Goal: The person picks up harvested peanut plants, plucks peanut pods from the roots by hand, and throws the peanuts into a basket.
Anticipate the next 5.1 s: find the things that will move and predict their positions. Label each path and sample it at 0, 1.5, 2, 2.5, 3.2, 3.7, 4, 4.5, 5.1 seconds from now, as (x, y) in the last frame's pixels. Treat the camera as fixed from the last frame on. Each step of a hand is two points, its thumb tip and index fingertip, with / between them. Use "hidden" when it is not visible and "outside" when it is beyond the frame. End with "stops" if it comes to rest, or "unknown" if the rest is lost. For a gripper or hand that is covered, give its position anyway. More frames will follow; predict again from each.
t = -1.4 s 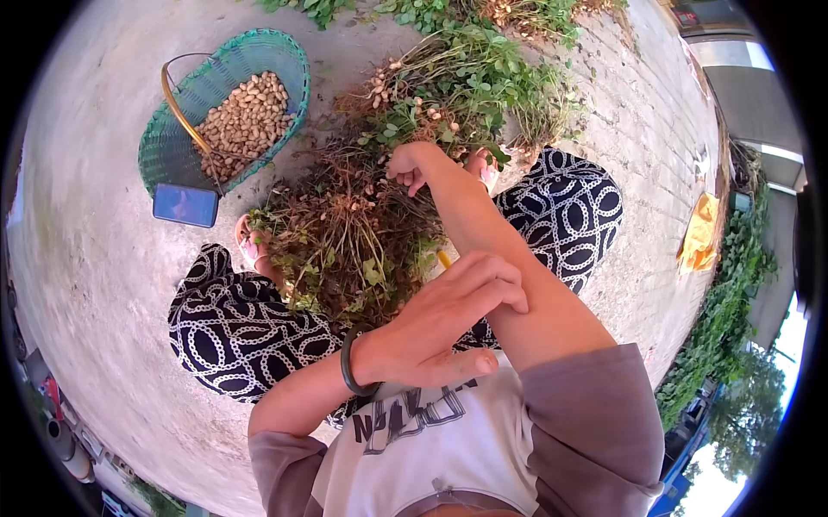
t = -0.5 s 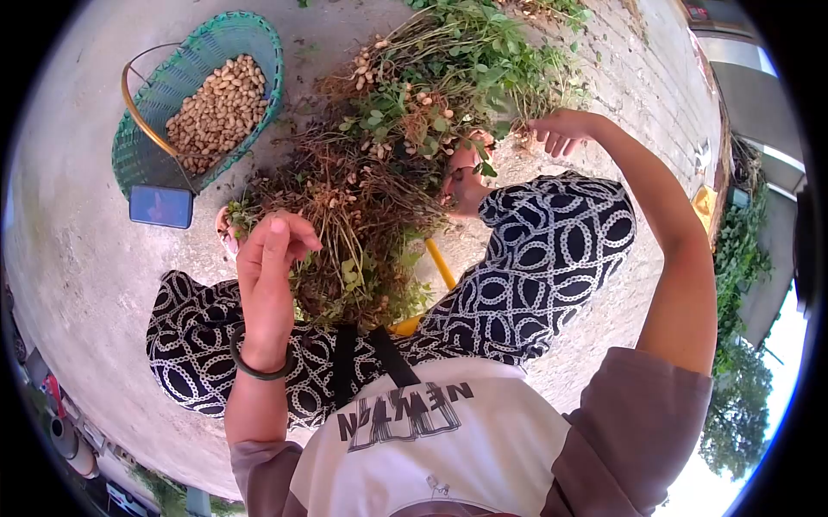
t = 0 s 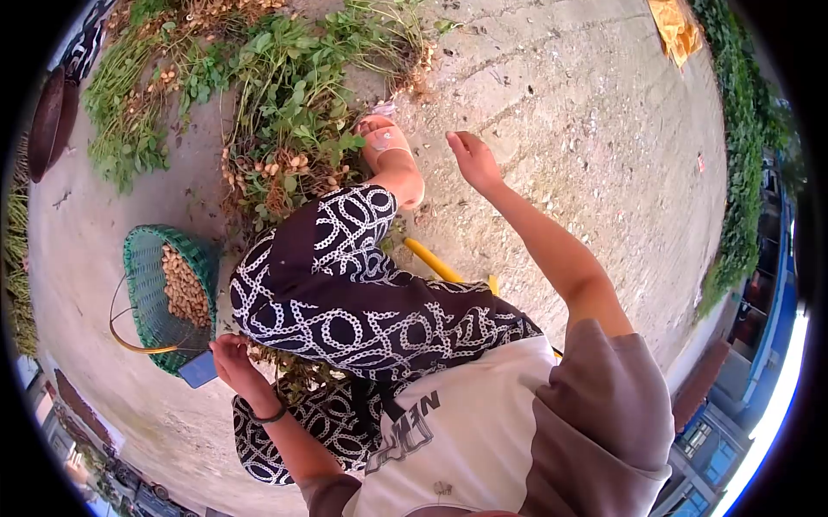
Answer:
leafy peanut plant with roots and pods: (287, 136) (278, 142) (224, 48) (276, 326) (256, 373) (254, 374) (252, 377) (255, 377) (263, 381)
handful of peanut pods: hidden hidden hidden hidden hidden hidden (234, 360) (223, 335) (236, 342)
left hand: (209, 343)/(229, 337) (223, 356)/(232, 353) (241, 363)/(244, 359) (242, 336)/(240, 314) (229, 353)/(228, 334) (229, 355)/(240, 355) (221, 353)/(232, 358) (224, 358)/(228, 352) (239, 359)/(237, 348)
right hand: (445, 136)/(448, 138) (291, 155)/(271, 150) (147, 31)/(171, 10) (258, 324)/(254, 303) (236, 367)/(207, 344) (233, 362)/(229, 347) (217, 352)/(225, 350) (201, 325)/(210, 329) (230, 355)/(228, 348)

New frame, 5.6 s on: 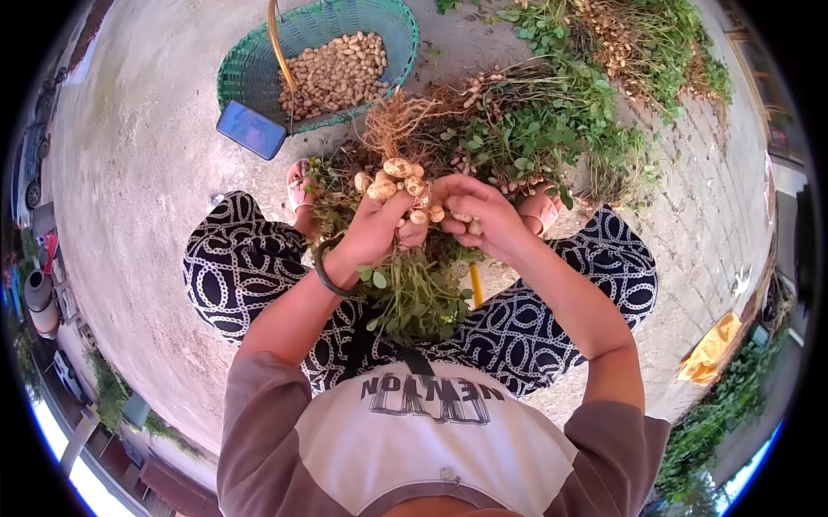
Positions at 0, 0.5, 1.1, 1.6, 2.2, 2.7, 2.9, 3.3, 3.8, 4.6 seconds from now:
leafy peanut plant with roots and pods: (406, 243) (397, 236) (394, 226) (407, 243) (405, 237) (393, 238) (398, 239) (406, 247) (409, 249) (410, 252)
handful of peanut pods: (468, 224) (486, 187) (442, 235) (452, 187) (488, 164) hidden hidden hidden hidden hidden
handful of peanut pods: hidden hidden hidden hidden hidden hidden hidden (461, 172) (459, 192) (455, 222)
left hand: (414, 192)/(423, 199) (416, 196)/(416, 207) (404, 181)/(403, 198) (429, 204)/(428, 215) (420, 195)/(426, 212) (405, 203)/(412, 226) (406, 203)/(417, 228) (428, 210)/(430, 240) (435, 213)/(431, 246) (431, 215)/(415, 223)
right hand: (455, 196)/(442, 191) (468, 154)/(471, 158) (427, 239)/(427, 233) (420, 196)/(425, 177) (484, 131)/(457, 136) (426, 38)/(422, 46) (425, 158)/(431, 176) (453, 171)/(448, 166) (435, 197)/(434, 193) (419, 221)/(428, 204)

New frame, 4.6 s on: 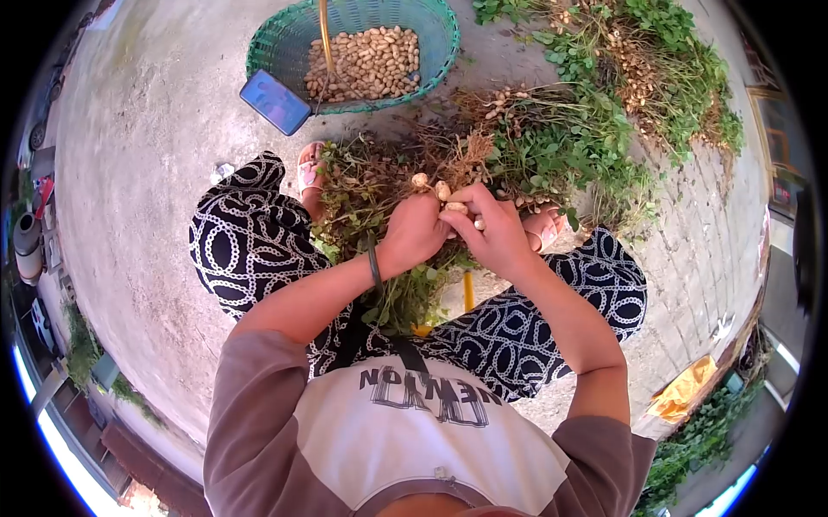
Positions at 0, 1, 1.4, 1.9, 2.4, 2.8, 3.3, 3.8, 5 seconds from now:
leafy peanut plant with roots and pods: (427, 246) (422, 257) (420, 267) (418, 268) (425, 263) (432, 268) (432, 268) hidden hidden
leafy peanut plant with roots and pods: hidden hidden hidden (539, 173) (539, 173) (558, 184) (551, 168) (456, 230) (455, 239)
handful of peanut pods: (477, 222) (495, 212) (476, 214) (450, 217) hidden hidden hidden hidden hidden
left hand: (451, 214)/(433, 219) (457, 213)/(441, 210) (462, 240)/(447, 229) (456, 238)/(440, 230) (419, 284)/(422, 244) (438, 260)/(436, 230) (487, 247)/(482, 236) (467, 183)/(471, 181) (465, 189)/(465, 209)
right hand: (444, 216)/(454, 202) (478, 179)/(465, 178) (456, 213)/(472, 211) (448, 212)/(447, 215) (432, 81)/(438, 68) (550, 199)/(550, 185) (565, 189)/(562, 189) (467, 260)/(459, 223) (491, 174)/(485, 182)

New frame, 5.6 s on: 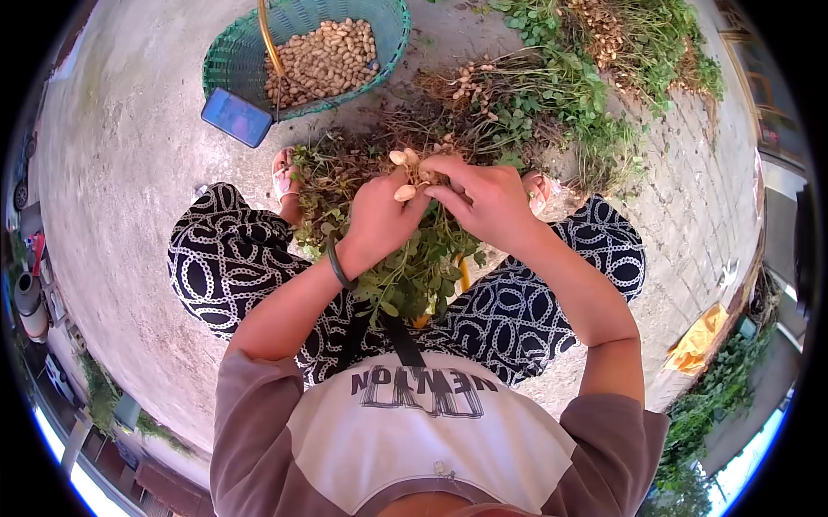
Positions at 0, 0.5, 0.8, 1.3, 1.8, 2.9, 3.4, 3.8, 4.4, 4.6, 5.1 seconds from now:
leafy peanut plant with roots and pods: (414, 233) (417, 234) (420, 248) (397, 250) (407, 261) (374, 253) hidden hidden hidden hidden hidden
leafy peanut plant with roots and pods: hidden hidden hidden (469, 158) (469, 158) (472, 164) (445, 211) (415, 221) (415, 218) (422, 227) (407, 232)
handful of peanut pods: (469, 183) (485, 186) (468, 178) (443, 166) (443, 208) hidden hidden hidden hidden hidden hidden
left hand: (428, 191)/(411, 187) (437, 197)/(416, 213) (434, 209)/(422, 230) (429, 205)/(413, 232) (443, 235)/(428, 242) (445, 278)/(430, 245) (444, 184)/(436, 200) (430, 171)/(432, 178) (422, 172)/(431, 152) (428, 177)/(438, 163) (436, 178)/(437, 183)
right hand: (435, 188)/(432, 168) (490, 134)/(460, 164) (460, 153)/(446, 161) (431, 175)/(437, 170) (421, 226)/(425, 210) (461, 197)/(474, 164) (452, 208)/(454, 187) (412, 241)/(416, 198) (472, 189)/(469, 168) (456, 194)/(463, 171) (470, 174)/(468, 176)

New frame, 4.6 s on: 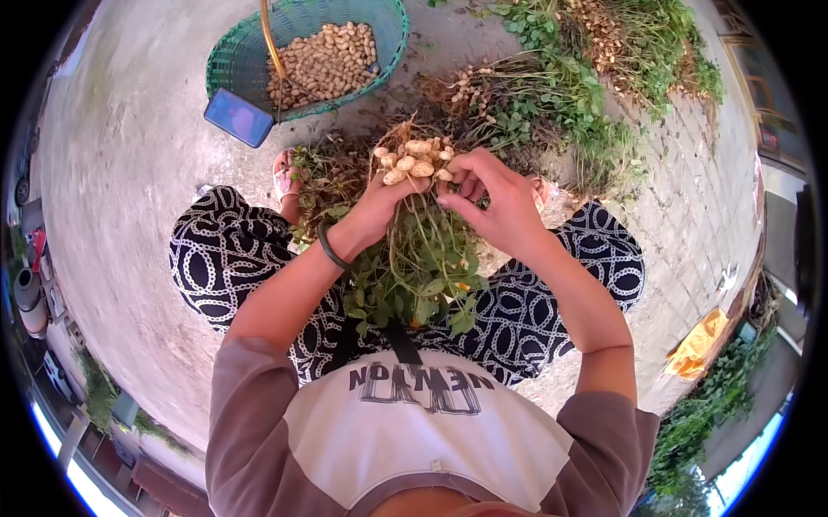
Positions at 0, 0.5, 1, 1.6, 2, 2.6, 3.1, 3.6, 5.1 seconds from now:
leafy peanut plant with roots and pods: (417, 222) (402, 227) (410, 236) (401, 235) (404, 235) (404, 233) (409, 235) (406, 230) (401, 239)
handful of peanut pods: hidden hidden hidden (474, 190) (464, 187) (450, 184) (487, 178) (464, 202) (464, 192)
left hand: (424, 175)/(434, 162) (432, 176)/(433, 182) (435, 196)/(438, 181) (428, 186)/(433, 173) (428, 188)/(432, 173) (425, 192)/(429, 178) (444, 191)/(442, 178) (437, 198)/(435, 180) (439, 199)/(436, 207)
right hand: (451, 191)/(457, 169) (464, 171)/(462, 173) (438, 193)/(433, 176) (460, 166)/(452, 165) (440, 193)/(442, 176) (430, 196)/(446, 184) (470, 157)/(466, 167) (461, 195)/(462, 202) (446, 183)/(441, 176)

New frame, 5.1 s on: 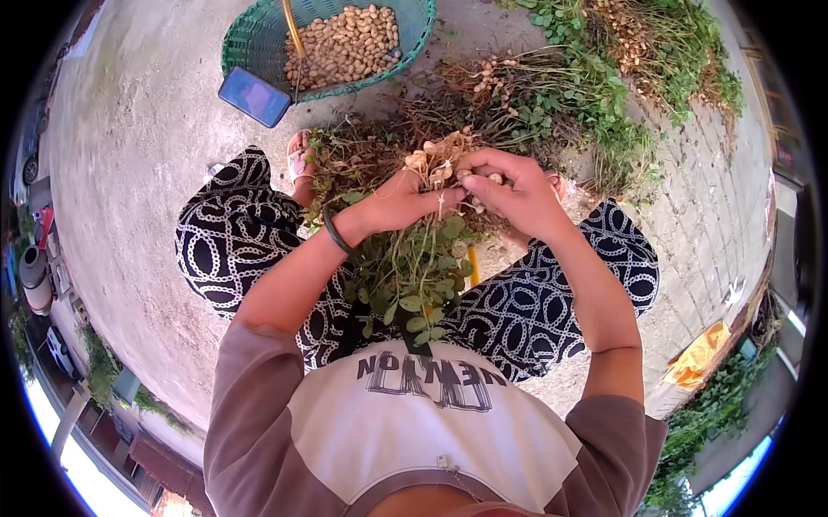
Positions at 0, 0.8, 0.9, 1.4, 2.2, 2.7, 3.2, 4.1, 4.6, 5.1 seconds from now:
leafy peanut plant with roots and pods: (420, 233) (417, 228) (417, 230) (416, 229) (407, 237) (400, 238) (411, 244) (420, 242) (424, 260) (426, 263)
handful of peanut pods: (488, 187) (489, 187) (486, 188) (512, 164) (416, 6) hidden hidden hidden hidden hidden
handful of peanut pods: hidden hidden hidden hidden hidden hidden (489, 153) (530, 148) (500, 166) (480, 189)
left hand: (461, 192)/(457, 200) (445, 178)/(457, 190) (442, 184)/(457, 195) (438, 188)/(453, 197) (443, 192)/(447, 209) (439, 192)/(439, 218) (447, 202)/(463, 210) (449, 209)/(460, 203) (457, 235)/(458, 231) (458, 248)/(448, 232)
right hand: (471, 177)/(465, 168) (465, 200)/(456, 179) (464, 199)/(457, 186) (482, 174)/(476, 162) outside (442, 189)/(451, 170) (492, 147)/(477, 152) (531, 119)/(502, 138) (476, 174)/(482, 160) (466, 196)/(465, 192)

